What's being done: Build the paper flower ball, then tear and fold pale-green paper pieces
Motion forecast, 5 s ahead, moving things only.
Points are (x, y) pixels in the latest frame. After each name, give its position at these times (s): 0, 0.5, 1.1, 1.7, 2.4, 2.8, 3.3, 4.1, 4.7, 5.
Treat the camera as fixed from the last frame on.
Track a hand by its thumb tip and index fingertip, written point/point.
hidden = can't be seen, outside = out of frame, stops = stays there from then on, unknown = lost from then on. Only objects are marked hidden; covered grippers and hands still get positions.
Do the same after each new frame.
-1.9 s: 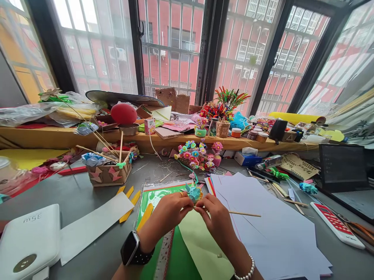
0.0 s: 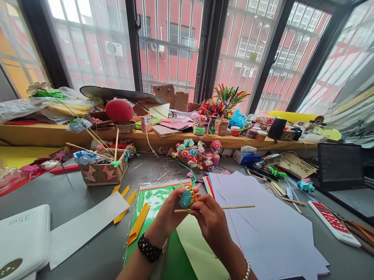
blue, green and orange paper flower ball: (188, 198) (188, 198) (185, 197) (186, 198) (185, 197) (186, 198) (186, 201) (190, 190) (191, 187) (195, 188)
thin wooden stick: (215, 208) (214, 208) (212, 211) (214, 211) (213, 216) (213, 216) (213, 216) (219, 211) (218, 212) (221, 211)
left hand: (187, 190)/(192, 190) (188, 190)/(193, 191) (187, 187)/(191, 186) (188, 188)/(192, 189) (186, 187)/(190, 186) (187, 188)/(190, 186) (186, 188)/(192, 188) (193, 202)/(185, 171) (193, 191)/(184, 175) (193, 194)/(184, 174)
right hand: (195, 208)/(191, 210) (195, 208)/(192, 210) (191, 210)/(188, 211) (193, 209)/(189, 211) (189, 214)/(190, 209) (194, 210)/(191, 209) (194, 211)/(194, 209) (204, 199)/(204, 202) (201, 204)/(200, 200) (207, 200)/(205, 203)

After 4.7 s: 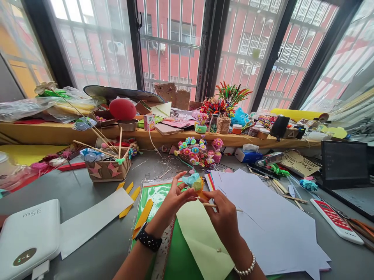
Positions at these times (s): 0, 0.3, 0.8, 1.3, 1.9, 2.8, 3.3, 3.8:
blue, green and orange paper flower ball: (193, 183) (197, 184) (198, 187) (195, 206) (193, 216) (196, 208) (192, 211) (191, 213)
left hand: (196, 187)/(187, 172) (195, 190)/(187, 171) (202, 199)/(209, 196) (197, 202)/(203, 203) (196, 205)/(196, 207) (201, 217)/(198, 198) (198, 224)/(200, 197) (198, 227)/(199, 204)
right hand: (203, 199)/(203, 196) (209, 196)/(207, 199) (209, 197)/(209, 205) (204, 205)/(198, 196) (207, 207)/(198, 207) (205, 200)/(200, 198) (203, 205)/(198, 201) (204, 208)/(196, 207)

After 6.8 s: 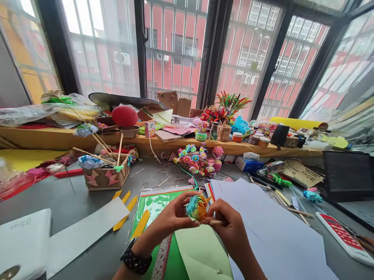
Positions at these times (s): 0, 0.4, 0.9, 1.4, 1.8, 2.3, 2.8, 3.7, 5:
blue, green and orange paper flower ball: (196, 208) (195, 204) (195, 203) (194, 200) (195, 197) (193, 199) (194, 205) (202, 202) (200, 205)
thin wooden stick: (220, 222) (219, 222) (221, 219) (221, 217) (228, 200) (223, 214) (221, 218) (227, 215) (222, 223)
left hand: (199, 222)/(201, 193) (205, 224)/(202, 192) (203, 218)/(203, 197) (201, 216)/(202, 196) (193, 202)/(199, 205) (200, 217)/(200, 195) (201, 224)/(199, 208) (198, 210)/(199, 209) (196, 208)/(201, 213)
right hand: (203, 214)/(209, 219) (202, 216)/(207, 219) (206, 214)/(205, 218) (205, 211)/(205, 212) (224, 201)/(215, 198) (206, 212)/(204, 214) (201, 216)/(203, 218) (204, 209)/(200, 210) (201, 211)/(201, 215)

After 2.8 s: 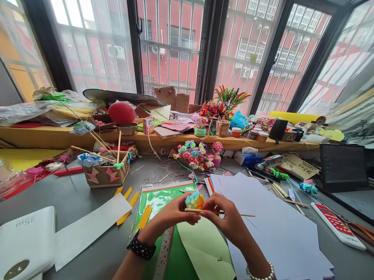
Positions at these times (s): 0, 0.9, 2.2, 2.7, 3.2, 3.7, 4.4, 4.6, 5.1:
blue, green and orange paper flower ball: (195, 201) (202, 199) (201, 201) (199, 200) (196, 210) stops
thin wooden stick: (221, 213) (227, 211) (223, 218) (226, 218) (225, 217) (222, 217) (217, 205) (216, 207) (214, 209)
left hand: (202, 220)/(199, 205) (199, 206)/(200, 205) (197, 205)/(202, 210) (195, 208)/(197, 209) (194, 203)/(194, 208) (186, 187)/(194, 190) (206, 209)/(206, 200) (205, 213)/(205, 200) (205, 217)/(205, 201)
right hand: (201, 212)/(203, 214) (204, 206)/(201, 206) (202, 208)/(202, 211) (201, 208)/(201, 213) (202, 207)/(197, 208) (208, 203)/(203, 207) (209, 202)/(206, 206) (208, 204)/(206, 207) (207, 208)/(208, 211)

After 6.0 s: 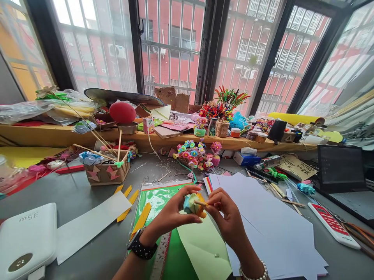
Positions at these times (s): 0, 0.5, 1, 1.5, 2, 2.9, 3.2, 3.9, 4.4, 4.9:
blue, green and orange paper flower ball: (194, 205) (195, 203) (194, 203) (198, 212) (197, 208) (198, 198) (196, 196) (196, 197) (196, 195) (194, 200)
thin wooden stick: (213, 207) (213, 207) (218, 208) (224, 206) (223, 209) (219, 223) (222, 215) (222, 211) (220, 210) (217, 213)
left hand: (203, 221)/(200, 192) (204, 216)/(201, 195) (200, 214)/(202, 196) (201, 222)/(209, 204) (201, 217)/(208, 201) (201, 216)/(201, 187) (201, 213)/(199, 184) (202, 210)/(200, 188) (199, 209)/(197, 184) (200, 216)/(196, 187)
right hand: (208, 205)/(208, 209) (208, 205)/(207, 208) (206, 207)/(206, 210) (209, 205)/(210, 209) (206, 211)/(209, 212) (205, 210)/(204, 213) (205, 211)/(206, 207) (207, 206)/(206, 205) (208, 206)/(204, 204) (201, 211)/(202, 208)

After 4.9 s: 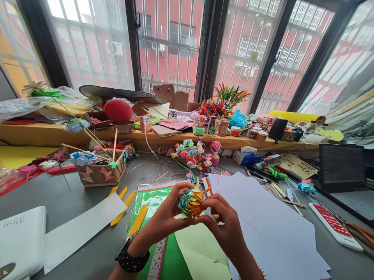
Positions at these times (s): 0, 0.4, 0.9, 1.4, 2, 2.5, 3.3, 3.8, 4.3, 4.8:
blue, green and orange paper flower ball: (192, 203) (192, 206) (192, 207) (190, 211) (188, 201) (190, 200) (199, 195) (200, 194) (201, 195) (201, 198)
thin wooden stick: (216, 217) (218, 217) (227, 216) (230, 214) (226, 215) (228, 215) (220, 216) (220, 222) (220, 224) (217, 225)
left hand: (198, 221)/(194, 190) (201, 227)/(201, 193) (199, 224)/(200, 195) (194, 225)/(199, 200) (196, 218)/(195, 188) (187, 209)/(196, 209) (194, 205)/(197, 198) (194, 206)/(200, 205) stops
right hand: (199, 214)/(200, 211) (201, 214)/(205, 218) (205, 212)/(208, 213) (210, 206)/(208, 209) (207, 210)/(207, 211) (205, 210)/(206, 211) (208, 206)/(206, 208) (206, 208)/(203, 209) (207, 209)/(202, 209) (203, 210)/(199, 210)

